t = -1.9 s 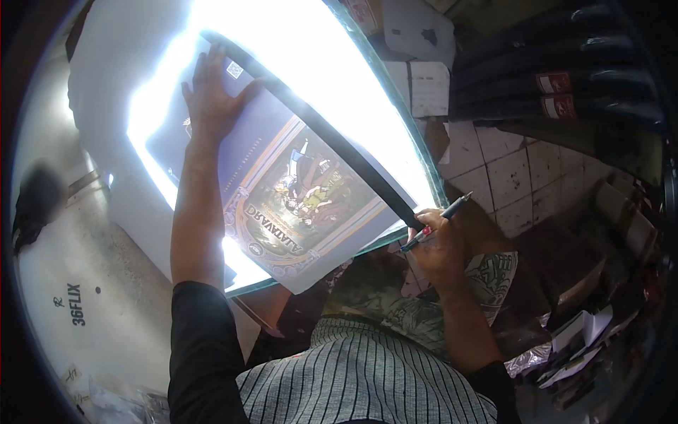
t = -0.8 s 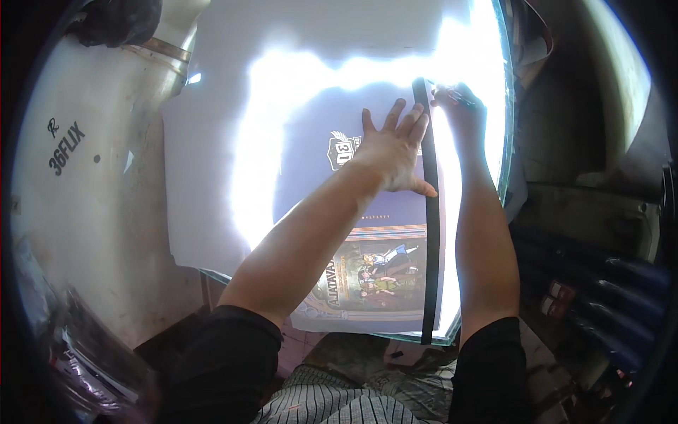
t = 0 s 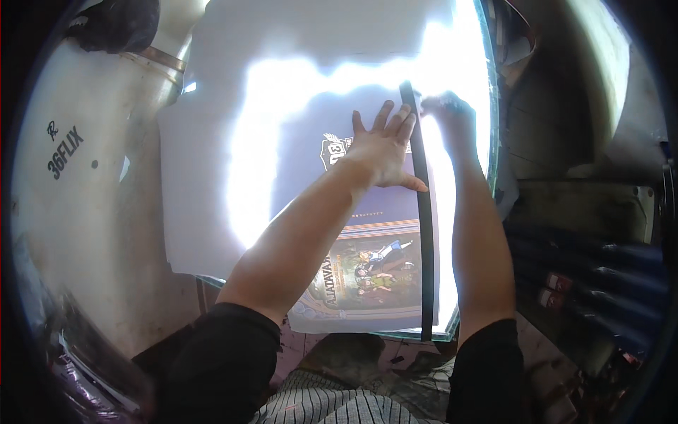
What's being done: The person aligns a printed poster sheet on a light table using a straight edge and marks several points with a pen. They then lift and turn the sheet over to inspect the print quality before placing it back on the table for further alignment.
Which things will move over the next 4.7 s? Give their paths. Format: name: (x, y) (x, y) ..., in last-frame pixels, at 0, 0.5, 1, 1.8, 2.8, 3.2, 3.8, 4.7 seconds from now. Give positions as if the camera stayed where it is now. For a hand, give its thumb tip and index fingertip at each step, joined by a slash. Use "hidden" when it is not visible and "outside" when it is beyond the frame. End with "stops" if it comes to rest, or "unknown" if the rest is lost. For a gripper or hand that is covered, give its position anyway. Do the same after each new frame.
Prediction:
printed navy poster sheet: (355, 209) (354, 209) (352, 209) (367, 215) (372, 206) (372, 204) (374, 206) (378, 206)
long metal ruler: (425, 207) (420, 217) (416, 226) (436, 211) (384, 240) stops
pen: (445, 106) (436, 87) (449, 340) (482, 325) (452, 322) (443, 318) (443, 320) (416, 316)
right hand: (423, 101)/(426, 96) (416, 81)/(419, 80) (439, 328)/(440, 323) (451, 320)/(473, 312) (414, 332)/(426, 324) (412, 329)/(425, 318) (411, 333)/(424, 322) (408, 337)/(405, 325)

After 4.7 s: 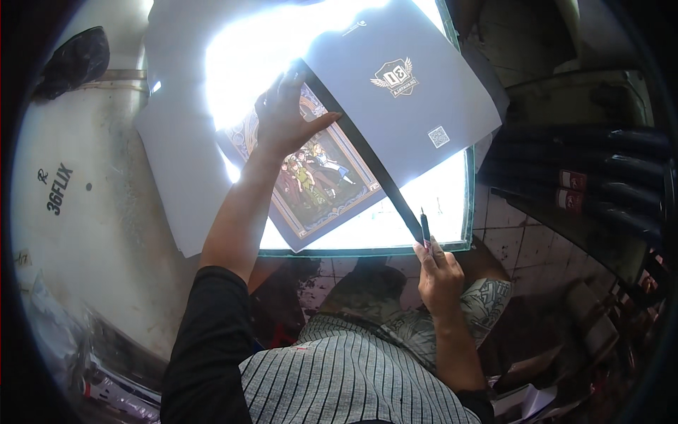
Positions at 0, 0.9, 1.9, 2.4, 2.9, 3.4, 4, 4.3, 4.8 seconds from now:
pen: (426, 230) (430, 232) (424, 232) (421, 233) (423, 234) (422, 232) (422, 233) (423, 232) (482, 236)
left hand: (334, 115)/(303, 66) (342, 117)/(306, 70) (340, 118)/(301, 72) (338, 122)/(299, 70) (338, 120)/(300, 70) (339, 119)/(300, 68) (338, 121)/(300, 69) (341, 120)/(301, 68) (347, 132)/(301, 69)
right hand: (424, 255)/(416, 241) (429, 257)/(421, 243) (429, 259)/(417, 243) (426, 258)/(415, 243) (425, 259)/(416, 245) (426, 257)/(417, 243) (426, 259)/(416, 244) (426, 257)/(417, 243) (458, 252)/(467, 229)

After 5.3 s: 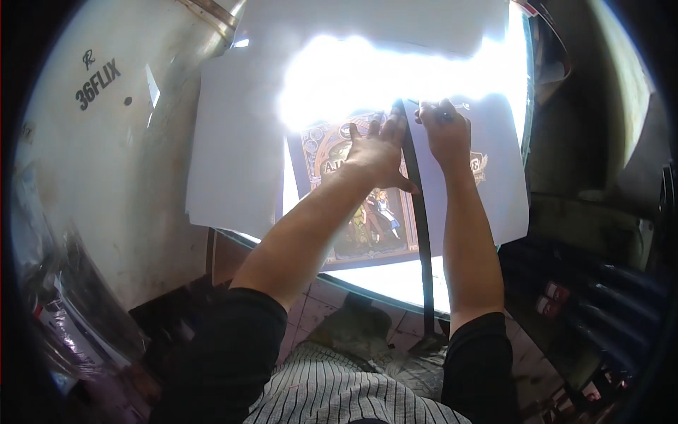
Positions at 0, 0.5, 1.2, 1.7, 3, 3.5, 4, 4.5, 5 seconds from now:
pen: (434, 110) (449, 222) (445, 303) (445, 302) (441, 297) stops
left hand: (413, 191)/(400, 112) (412, 188)/(399, 111) (401, 171)/(394, 121) (407, 176)/(401, 126) (406, 181)/(396, 121) (405, 182)/(396, 120) (404, 182)/(395, 120) (401, 180)/(397, 121) (404, 186)/(394, 123)
right hand: (425, 104)/(425, 101) (440, 216)/(444, 211) (418, 316)/(429, 302) (420, 314)/(427, 299) stops

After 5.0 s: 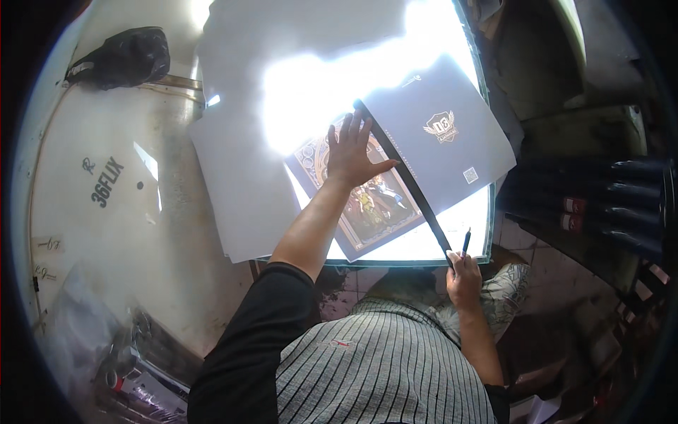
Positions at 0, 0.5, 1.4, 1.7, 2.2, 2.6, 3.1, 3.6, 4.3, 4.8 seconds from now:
printed navy poster sheet: (405, 157) (404, 157) (404, 158) (396, 159) (406, 159) (404, 157) (410, 179) (555, 280) hidden hidden
long metal ruler: (411, 182) (410, 180) (415, 188) (413, 183) (418, 190) (417, 192) (444, 197) (597, 298) (532, 342) (526, 330)
pen: (466, 244) (466, 242) (457, 150) (384, 98) (449, 202) (486, 246) hidden hidden hidden hidden
right hand: (452, 264)/(450, 249) (453, 263)/(451, 248) (448, 143)/(448, 129) (371, 98)/(372, 91) (437, 198)/(439, 191) (452, 265)/(467, 254) (475, 275)/(484, 266) (469, 350)/(477, 353) (482, 341)/(481, 341) (481, 332)/(482, 333)

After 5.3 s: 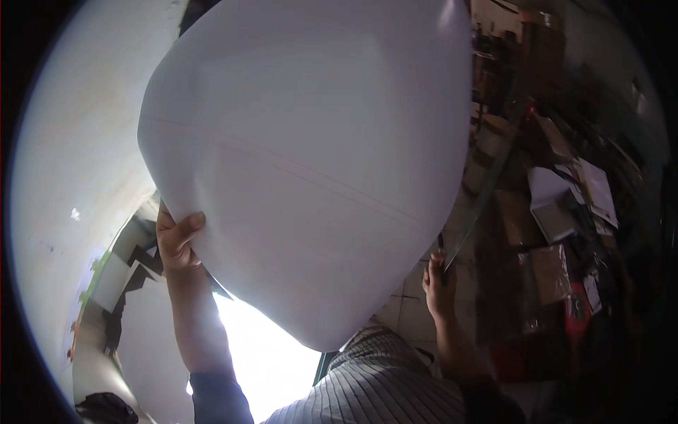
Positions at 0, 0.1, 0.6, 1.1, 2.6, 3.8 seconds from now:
printed navy poster sheet: (318, 170) (325, 168) (372, 163) (291, 150) (188, 348) (179, 356)
long metal ruler: (489, 185) (518, 167) (584, 191) (525, 196) (239, 305) (232, 316)
pen: (441, 246) (455, 230) (453, 220) (449, 204) hidden hidden
left hand: (195, 217)/(192, 173) (206, 213)/(205, 170) (254, 194)/(247, 148) (177, 224)/(157, 175) (154, 369)/(141, 363) (147, 376)/(134, 369)
right hand: (432, 257)/(432, 256) (450, 243)/(446, 239) (491, 215)/(490, 200) (425, 203)/(437, 188) (232, 339)/(233, 336) (231, 354)/(231, 352)

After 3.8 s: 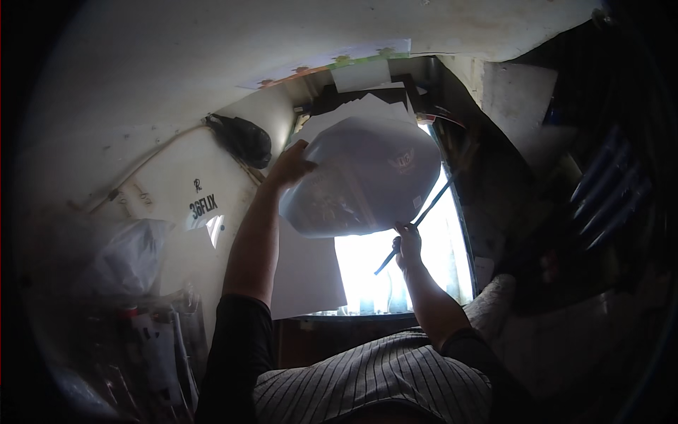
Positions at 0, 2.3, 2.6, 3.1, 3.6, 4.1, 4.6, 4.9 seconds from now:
printed navy poster sheet: (360, 178) hidden hidden hidden hidden (573, 332) hidden hidden

